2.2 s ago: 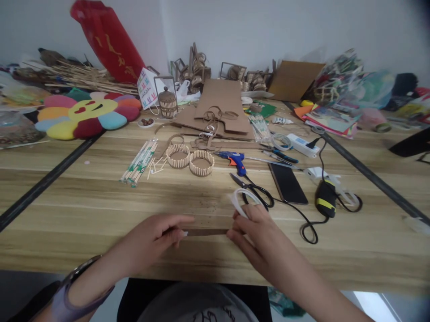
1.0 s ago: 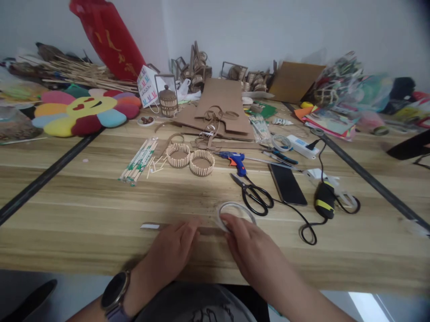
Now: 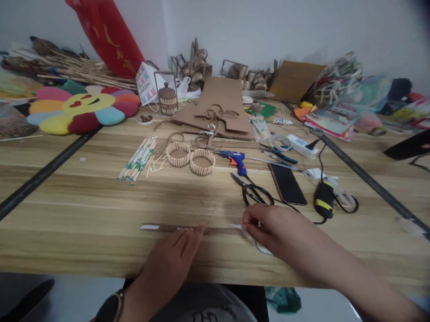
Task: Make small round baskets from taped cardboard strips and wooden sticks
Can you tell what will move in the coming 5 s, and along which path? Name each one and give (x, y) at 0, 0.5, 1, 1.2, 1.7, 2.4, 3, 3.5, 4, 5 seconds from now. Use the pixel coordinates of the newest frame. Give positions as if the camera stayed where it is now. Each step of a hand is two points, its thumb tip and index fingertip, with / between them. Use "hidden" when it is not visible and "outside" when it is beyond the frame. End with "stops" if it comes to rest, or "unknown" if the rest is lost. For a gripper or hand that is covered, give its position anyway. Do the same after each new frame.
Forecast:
brown cardboard strip with tape pieces: (206, 230) (199, 231) (198, 230) (198, 231) (199, 230) (199, 230) (200, 230) (212, 231) (204, 227) (186, 174)
roll of white double-sided tape: (266, 243) (245, 255) (249, 251) (249, 250) (249, 249) (247, 247) (247, 248) (238, 251) (240, 255) (219, 236)
left hand: (190, 245)/(202, 227) (198, 250)/(201, 235) (184, 246)/(193, 239) (178, 247)/(189, 238) (196, 249)/(204, 231) (198, 250)/(204, 232) (201, 250)/(208, 232) (210, 233)/(214, 242) (205, 228)/(206, 239) (183, 183)/(183, 193)
right hand: (248, 225)/(249, 234) (219, 233)/(223, 240) (223, 232)/(226, 241) (223, 232)/(227, 241) (223, 230)/(228, 241) (223, 225)/(224, 231) (223, 225)/(223, 229) (226, 230)/(222, 236) (234, 238)/(207, 226) (205, 228)/(205, 218)

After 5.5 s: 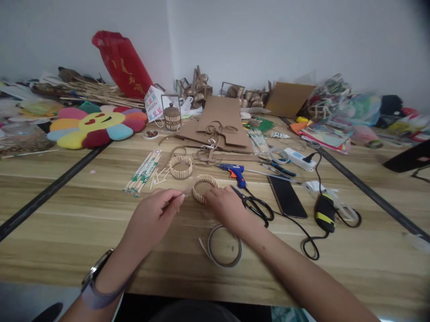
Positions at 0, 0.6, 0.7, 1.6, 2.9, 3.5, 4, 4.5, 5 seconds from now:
brown cardboard strip with tape pieces: (184, 194) (206, 193) (210, 185) (218, 183) (209, 200) stops
small round stick-and-cardboard basket: (204, 188) (217, 194) (217, 194) (217, 196) (200, 190) stops
left hand: (183, 195)/(183, 206) (195, 197)/(195, 203) (189, 191)/(189, 197) (204, 203)/(211, 193) (207, 201)/(203, 205) stops
right hand: (210, 200)/(207, 201) (225, 188)/(223, 194) (235, 181)/(233, 185) (238, 205)/(233, 192) (219, 211)/(215, 213) (217, 209)/(211, 207) (214, 205)/(212, 206) stops

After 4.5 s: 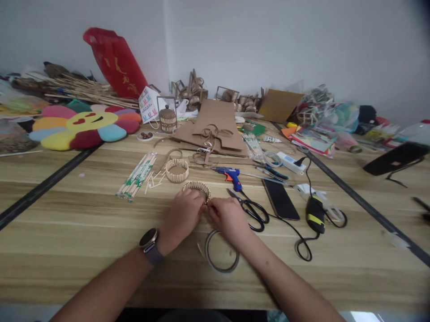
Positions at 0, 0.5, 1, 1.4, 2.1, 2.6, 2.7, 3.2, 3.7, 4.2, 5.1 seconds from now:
brown cardboard strip with tape pieces: (206, 205) (205, 204) (206, 204) (220, 182) (203, 231) (144, 209) (141, 210) (138, 226) (166, 236) (170, 235) (170, 241)
roll of white double-sided tape: (222, 250) (222, 250) (222, 250) (222, 250) (222, 250) (222, 250) (222, 250) (221, 251) (245, 279) (264, 251) (248, 253)
left hand: (204, 203)/(202, 209) (204, 203)/(201, 209) (204, 205)/(202, 208) (206, 203)/(206, 193) (202, 223)/(196, 234) (190, 228)/(186, 244) (187, 228)/(184, 243) (186, 224)/(182, 241) (207, 237)/(205, 251) (208, 241)/(208, 253) (208, 254)/(215, 250)
right hand: (208, 207)/(209, 213) (209, 208)/(209, 212) (214, 206)/(214, 210) (233, 194)/(231, 198) (215, 227)/(208, 233) (211, 232)/(204, 241) (210, 233)/(204, 242) (217, 255)/(223, 260) (249, 302)/(250, 313) (278, 271)/(277, 282) (257, 274)/(253, 280)

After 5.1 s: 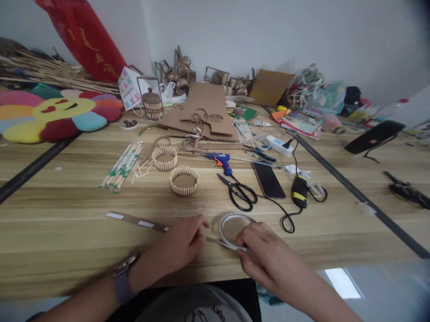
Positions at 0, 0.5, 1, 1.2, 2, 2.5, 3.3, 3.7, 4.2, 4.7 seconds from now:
roll of white double-sided tape: (237, 231) (243, 221) (241, 235) (240, 241) (236, 262) (234, 261) stops
left hand: (199, 236)/(206, 231) (202, 242)/(203, 247) (204, 240)/(202, 253) (195, 239)/(198, 245) (192, 268)/(202, 256) (187, 265)/(199, 257) (193, 267)/(200, 256) (191, 269)/(201, 256) (190, 269)/(201, 256) (200, 241)/(204, 243)
right hand: (244, 248)/(240, 254) (235, 234)/(232, 242) (230, 235)/(233, 245) (247, 236)/(248, 246) (215, 237)/(222, 241) (215, 235)/(219, 241) (216, 235)/(217, 240) (216, 232)/(217, 238) stops

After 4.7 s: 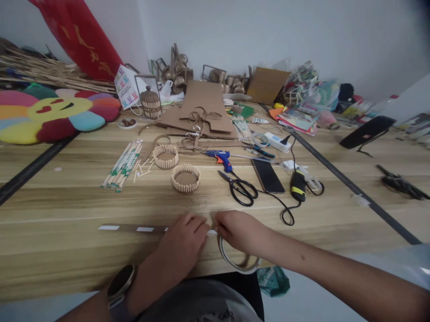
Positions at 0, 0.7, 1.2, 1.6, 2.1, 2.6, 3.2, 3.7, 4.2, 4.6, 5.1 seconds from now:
brown cardboard strip with tape pieces: (160, 230) (151, 227) (139, 233) (205, 178) (206, 182) (201, 176) (207, 192) (208, 191) (209, 191) (209, 193) (207, 198)
roll of white double-sided tape: (239, 250) (224, 217) (228, 198) (221, 201) stops
black scissors: (237, 188) (237, 188) (237, 188) (237, 188) (246, 184) (225, 197) (227, 205) (226, 203) (233, 197) (226, 183) (231, 182)
left hand: (204, 236)/(208, 238) (210, 209)/(208, 218) (206, 196)/(204, 204) (201, 180)/(201, 189) (205, 186)/(206, 180) (199, 180)/(200, 186) (210, 191)/(211, 198) (210, 191)/(213, 196) (210, 189)/(211, 195) (209, 192)/(212, 194) (208, 199)/(211, 188)
right hand: (220, 227)/(219, 231) (221, 212)/(214, 207) (222, 212)/(215, 211) (215, 214)/(214, 216) (247, 189)/(245, 178) (210, 209)/(210, 191) (211, 226)/(212, 204) (211, 222)/(212, 202) (215, 201)/(217, 190) (230, 184)/(225, 180) (227, 180)/(230, 191)

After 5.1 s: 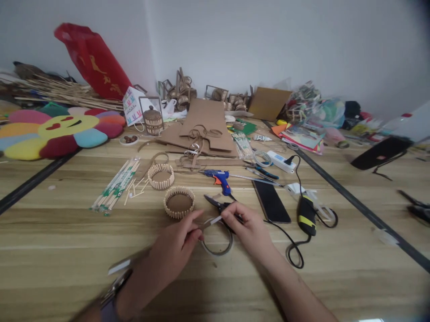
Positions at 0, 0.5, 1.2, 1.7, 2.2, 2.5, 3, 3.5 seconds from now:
brown cardboard strip with tape pieces: (198, 230) (213, 211) (180, 219) (187, 218) (198, 228) (186, 226) (184, 227) (183, 221)
black scissors: (222, 207) (222, 207) (222, 207) (222, 207) (222, 207) (222, 209) (237, 212) (200, 232)
left hand: (199, 230)/(205, 215) (174, 230)/(172, 244) (141, 169)/(136, 178) (175, 190)/(171, 199) (196, 231)/(199, 222) (181, 219)/(183, 213) (184, 218)/(182, 213) (181, 219)/(180, 197)
right hand: (221, 210)/(225, 222) (261, 184)/(262, 194) (241, 276)/(235, 262) (220, 257)/(204, 259) (192, 242)/(196, 257) (223, 216)/(220, 217) (227, 210)/(226, 195) (182, 242)/(190, 219)

